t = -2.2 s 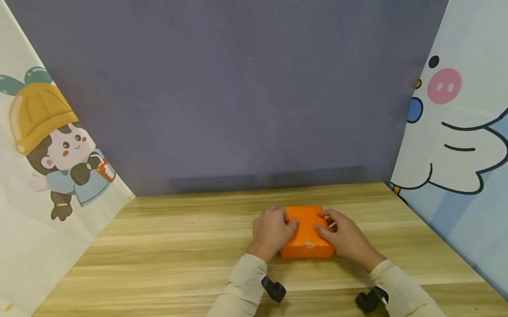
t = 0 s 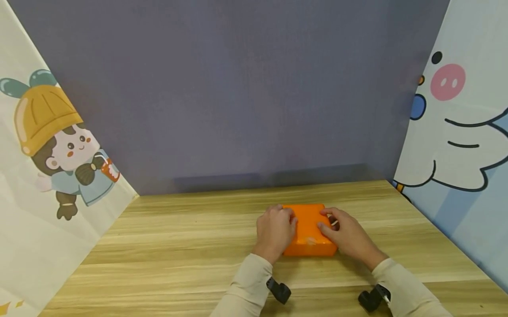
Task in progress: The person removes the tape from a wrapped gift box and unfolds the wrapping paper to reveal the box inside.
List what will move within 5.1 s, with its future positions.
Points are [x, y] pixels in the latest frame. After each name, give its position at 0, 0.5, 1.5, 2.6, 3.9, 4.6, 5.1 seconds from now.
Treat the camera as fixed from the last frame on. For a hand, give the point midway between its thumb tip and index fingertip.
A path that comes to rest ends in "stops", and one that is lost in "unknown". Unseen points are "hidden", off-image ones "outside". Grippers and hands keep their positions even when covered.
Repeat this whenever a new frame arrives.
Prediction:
piece of clear tape: hidden hidden hidden hidden [278, 221] [274, 223] [263, 230]
left hand: [298, 221] [297, 220] [294, 223] [288, 225] [277, 224] [271, 225] [254, 228]

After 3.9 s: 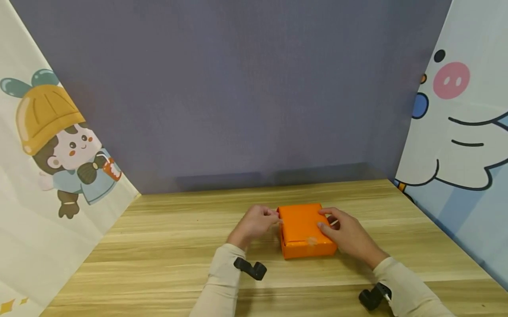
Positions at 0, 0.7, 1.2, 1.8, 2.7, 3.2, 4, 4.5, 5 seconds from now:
gift box: [306, 231] [306, 231] [306, 231] [307, 229] [309, 229] [308, 225] [303, 219] stops
piece of clear tape: [279, 220] [275, 222] [265, 229] hidden hidden hidden hidden hidden hidden
left hand: [279, 223] [273, 225] [255, 228] [249, 242] [293, 226] [294, 226] [292, 228] stops
right hand: [321, 220] [322, 220] [321, 219] [328, 217] [337, 218] [345, 207] [327, 217] [329, 222] [328, 225]

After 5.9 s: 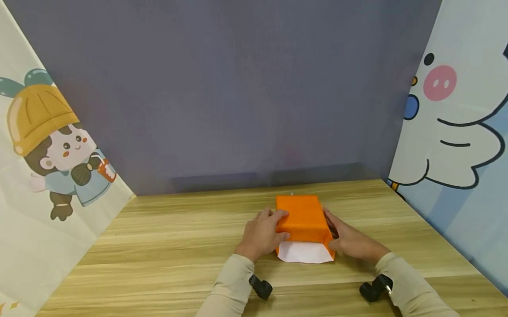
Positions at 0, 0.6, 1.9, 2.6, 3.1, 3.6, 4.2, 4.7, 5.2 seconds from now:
orange and white wrapping paper: [303, 229] [302, 229] [291, 226] [275, 227] [274, 228] [277, 230] [276, 232] [283, 244] [291, 245]
left hand: [291, 226] [289, 226] [255, 205] [237, 224] [247, 242] [256, 243] stops
right hand: [328, 227] [324, 221] [322, 227] [323, 226] [325, 227] [322, 227] [311, 223] [333, 205] [364, 201]

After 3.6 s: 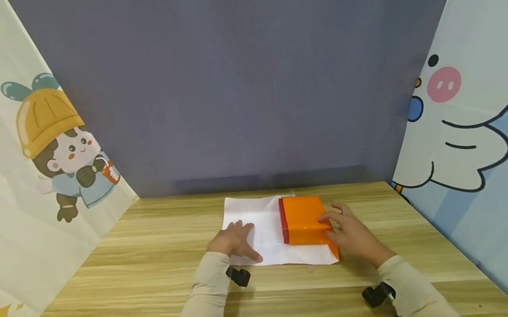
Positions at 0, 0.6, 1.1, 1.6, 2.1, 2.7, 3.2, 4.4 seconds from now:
orange and white wrapping paper: [279, 232] [279, 234] [285, 246] [294, 247] [294, 250] [301, 251] stops
left hand: [259, 245] [257, 249] [258, 249] [257, 249] [255, 252] [255, 252] [247, 249] [237, 240]
right hand: [325, 229] [314, 225] [335, 208] [367, 204] [361, 216] [357, 240] [355, 238] [357, 235]

